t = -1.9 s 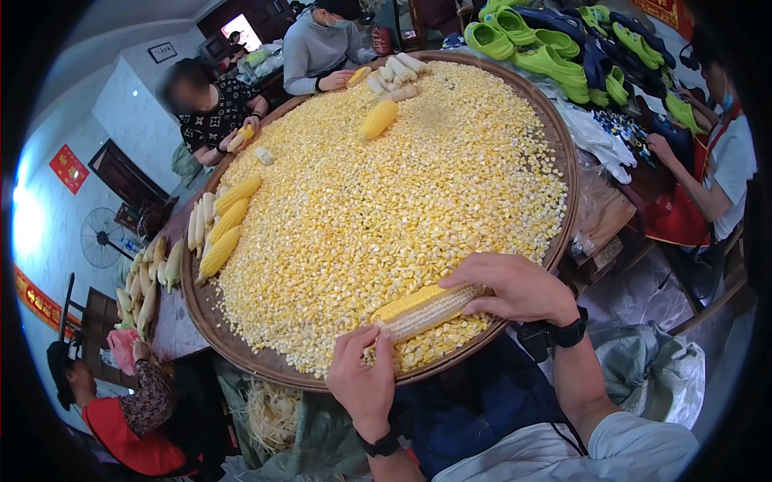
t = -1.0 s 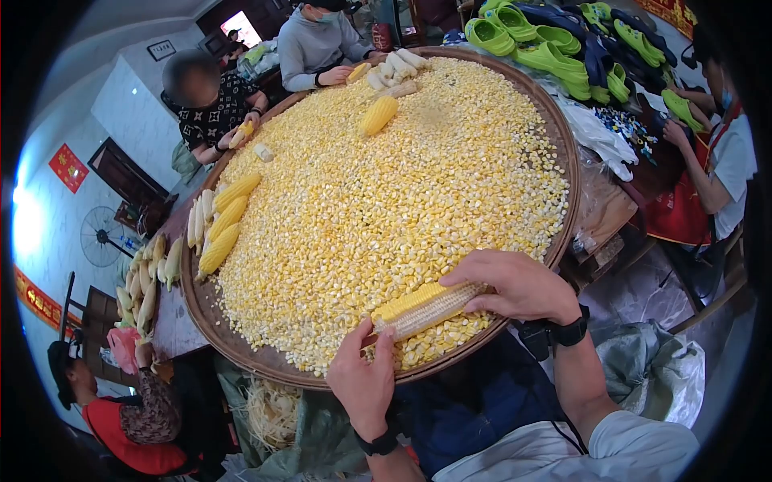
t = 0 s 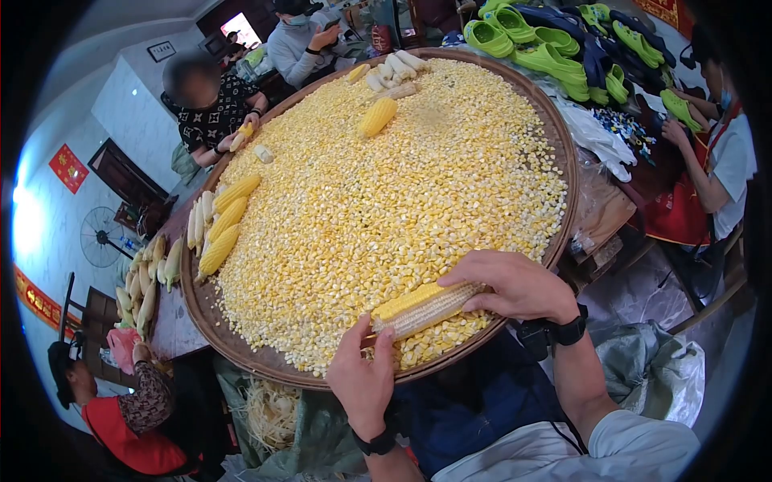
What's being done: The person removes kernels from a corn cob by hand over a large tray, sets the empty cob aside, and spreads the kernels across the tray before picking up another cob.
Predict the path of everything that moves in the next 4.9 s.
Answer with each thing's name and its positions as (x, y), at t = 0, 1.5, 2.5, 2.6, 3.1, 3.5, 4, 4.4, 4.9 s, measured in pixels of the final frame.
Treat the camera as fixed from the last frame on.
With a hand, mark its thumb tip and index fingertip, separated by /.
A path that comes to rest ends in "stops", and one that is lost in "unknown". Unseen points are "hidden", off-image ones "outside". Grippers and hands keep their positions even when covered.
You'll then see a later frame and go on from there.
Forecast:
left hand: (386, 332)/(363, 318) (385, 336)/(366, 322) (388, 335)/(376, 329) (392, 337)/(376, 331) (388, 334)/(377, 320) (395, 339)/(381, 327) (391, 338)/(382, 317) (393, 339)/(385, 321) (399, 346)/(390, 333)

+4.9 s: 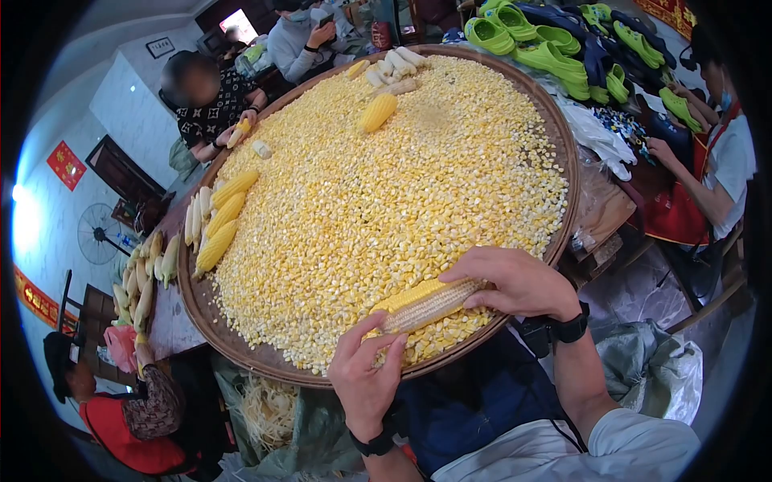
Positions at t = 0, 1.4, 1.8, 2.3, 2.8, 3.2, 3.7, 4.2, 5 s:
left hand: (400, 343)/(390, 330) (400, 337)/(384, 303) (397, 337)/(390, 309) (397, 340)/(389, 318) (399, 339)/(390, 311) (395, 337)/(391, 317) (393, 335)/(387, 331) (396, 337)/(387, 312) (398, 337)/(384, 308)

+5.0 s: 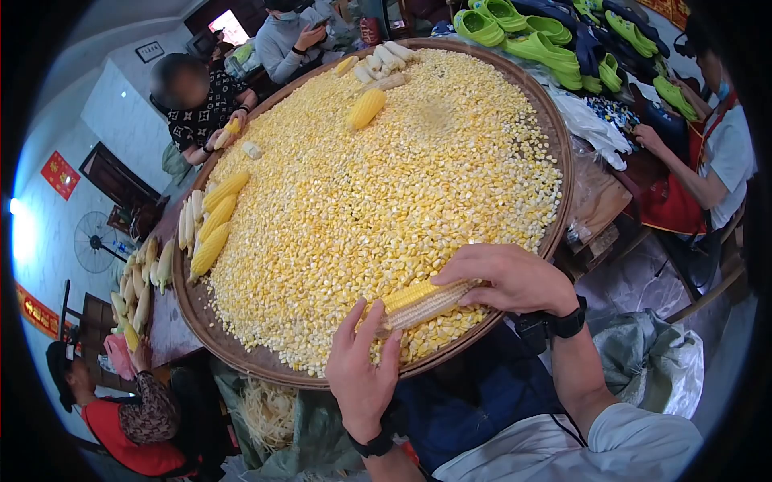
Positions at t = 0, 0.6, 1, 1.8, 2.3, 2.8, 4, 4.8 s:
left hand: (391, 337)/(376, 308) (389, 337)/(379, 316) (392, 341)/(385, 328) (390, 339)/(381, 311) (391, 339)/(380, 319) (393, 337)/(384, 306) (373, 346)/(386, 315) (386, 338)/(382, 311)

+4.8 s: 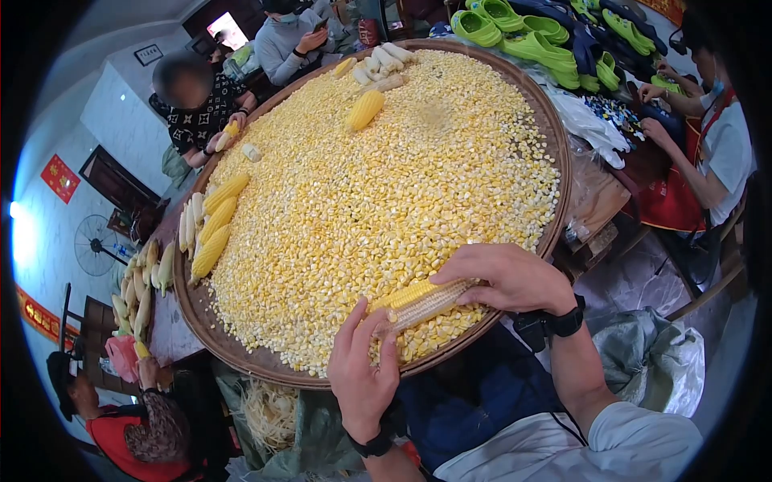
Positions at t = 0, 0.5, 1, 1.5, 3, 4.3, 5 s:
left hand: (386, 338)/(381, 311) (386, 338)/(387, 312) (397, 340)/(387, 306) (399, 339)/(391, 308) (393, 346)/(398, 315) (390, 347)/(399, 318) (401, 337)/(393, 306)

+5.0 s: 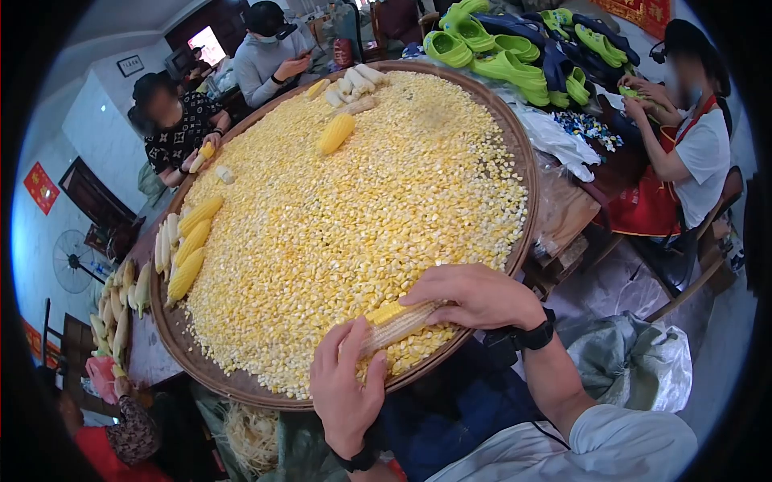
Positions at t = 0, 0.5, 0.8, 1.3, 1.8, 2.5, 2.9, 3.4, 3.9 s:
partly shelled yellow corn cob: (396, 319) (402, 320) (399, 319) (399, 320) (399, 321) (399, 322) (399, 323) (397, 321) (393, 303)
left hand: (375, 358)/(364, 328) (375, 346)/(367, 320) (373, 351)/(370, 324) (369, 357)/(373, 329) (373, 355)/(368, 330) (373, 354)/(368, 334) (371, 356)/(369, 336) (369, 361)/(374, 337) (379, 360)/(381, 341)
right hand: (432, 322)/(405, 301) (430, 324)/(403, 304) (431, 325)/(403, 304) (430, 325)/(405, 304) (431, 324)/(403, 304) (432, 324)/(402, 305) (432, 323)/(402, 304) (428, 326)/(403, 300) (429, 305)/(410, 275)

